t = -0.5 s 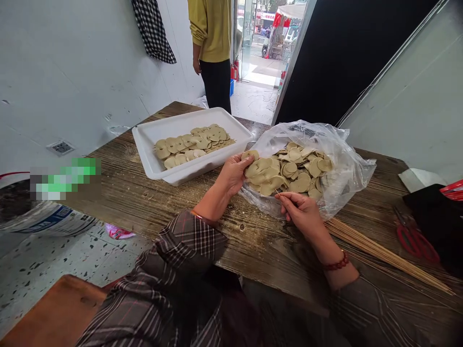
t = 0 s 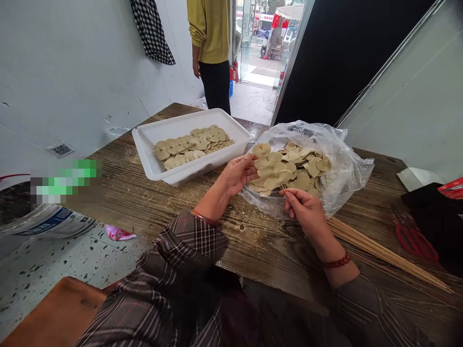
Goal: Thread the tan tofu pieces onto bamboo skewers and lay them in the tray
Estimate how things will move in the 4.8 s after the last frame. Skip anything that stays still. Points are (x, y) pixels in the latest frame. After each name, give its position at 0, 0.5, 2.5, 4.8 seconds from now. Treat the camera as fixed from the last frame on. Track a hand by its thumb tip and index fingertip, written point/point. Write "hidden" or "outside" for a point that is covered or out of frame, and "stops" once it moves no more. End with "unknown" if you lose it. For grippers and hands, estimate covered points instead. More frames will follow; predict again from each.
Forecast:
tan tofu slice: (261, 150) (262, 150) (260, 138) hidden
left hand: (256, 154)/(259, 158) (258, 156)/(255, 159) (285, 192)/(286, 184) (273, 174)/(276, 173)
right hand: (284, 193)/(278, 195) (284, 191)/(279, 195) (289, 179)/(287, 177) unknown

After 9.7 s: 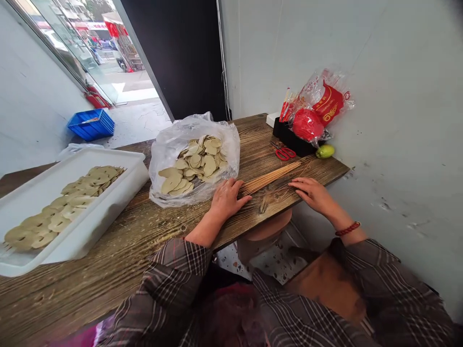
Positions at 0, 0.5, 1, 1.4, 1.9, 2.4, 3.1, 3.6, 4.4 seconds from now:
bamboo skewers with tofu slices: hidden hidden hidden (261, 171) (207, 204) (184, 192) (189, 187) (184, 189) (186, 190)
left hand: (249, 196)/(244, 184) (256, 189)/(255, 178) (248, 181)/(252, 178) (250, 185)/(252, 180) (179, 183)/(185, 187) (142, 188)/(149, 191) (170, 188)/(171, 189) (161, 182)/(160, 180) (166, 184)/(165, 181)
right hand: (296, 189)/(287, 185) (270, 176)/(269, 178) (276, 174)/(273, 177) (265, 164)/(263, 162) (207, 210)/(212, 211) (185, 189)/(189, 194) (189, 185)/(190, 190) (188, 192)/(185, 195) (190, 192)/(186, 195)

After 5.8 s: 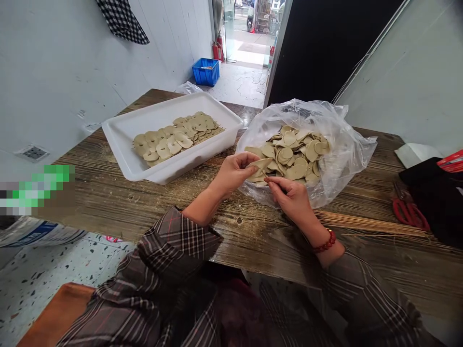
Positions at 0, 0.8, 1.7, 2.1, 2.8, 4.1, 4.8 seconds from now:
bamboo skewers with tofu slices: (266, 176) (265, 179) (266, 179) (266, 178) (266, 178) (273, 171) (277, 166)
tan tofu slice: (259, 165) (257, 165) (258, 166) (261, 166) (264, 166) (271, 168) (276, 163)
left hand: (262, 168)/(261, 163) (257, 163)/(253, 159) (259, 164)/(255, 160) (262, 168)/(258, 164) (260, 170)/(256, 168) (266, 166)/(266, 170) (250, 168)/(251, 170)
right hand: (270, 184)/(263, 182) (269, 186)/(262, 184) (270, 185)/(263, 184) (269, 184)/(263, 183) (267, 183)/(264, 187) (275, 179)/(269, 181) (280, 175)/(274, 176)

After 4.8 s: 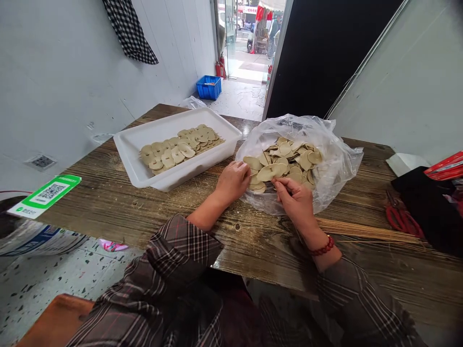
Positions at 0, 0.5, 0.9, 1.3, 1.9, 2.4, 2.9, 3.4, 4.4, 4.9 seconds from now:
bamboo skewers with tofu slices: (273, 174) (261, 182) (258, 186) (259, 185) (259, 185) (259, 182) (258, 181) stops
tan tofu slice: (272, 172) (260, 181) (257, 185) (258, 184) stops
tan tofu slice: (252, 163) (242, 160) (240, 159) (242, 160) (243, 162) (248, 165) (244, 165) (247, 166) (253, 168) (253, 167)
left hand: (248, 176)/(249, 178) (240, 159)/(235, 157) (240, 160)/(235, 157) (241, 162)/(239, 160) (242, 164)/(241, 163) (245, 165)/(242, 164) (242, 162)/(238, 162) (247, 165)/(242, 164) (251, 172)/(247, 170) (256, 171)/(255, 167)
right hand: (275, 183)/(270, 184) (266, 192)/(261, 194) (262, 195)/(258, 197) (264, 194)/(260, 196) (263, 195)/(259, 198) (265, 193)/(260, 196) (264, 194)/(260, 195) (265, 194)/(260, 194) stops

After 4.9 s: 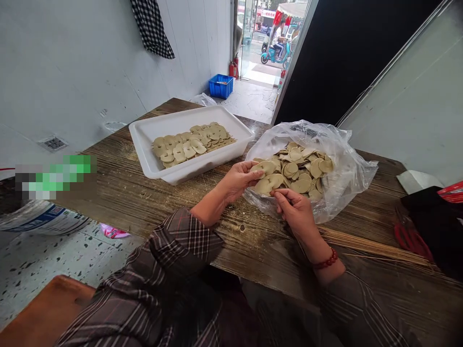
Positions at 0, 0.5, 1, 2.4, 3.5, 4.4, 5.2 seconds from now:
bamboo skewers with tofu slices: (268, 180) (267, 180) (262, 177) (288, 171) (267, 183) stops
tan tofu slice: (269, 184) (267, 186) (262, 179) (290, 175) (269, 188) stops
tan tofu slice: (265, 169) (265, 169) (258, 168) (287, 162) (263, 177) stops
tan tofu slice: hidden hidden hidden (261, 165) (244, 152) (254, 158) (248, 158)
left hand: (268, 173)/(266, 169) (267, 169)/(270, 170) (260, 161)/(265, 162) (257, 184)/(254, 181) (245, 152)/(237, 151) (252, 159)/(247, 158) (247, 156)/(240, 156)
right hand: (275, 193)/(269, 197) (274, 194)/(268, 199) (273, 195)/(267, 196) (295, 182)/(290, 187) (274, 198)/(272, 204) stops

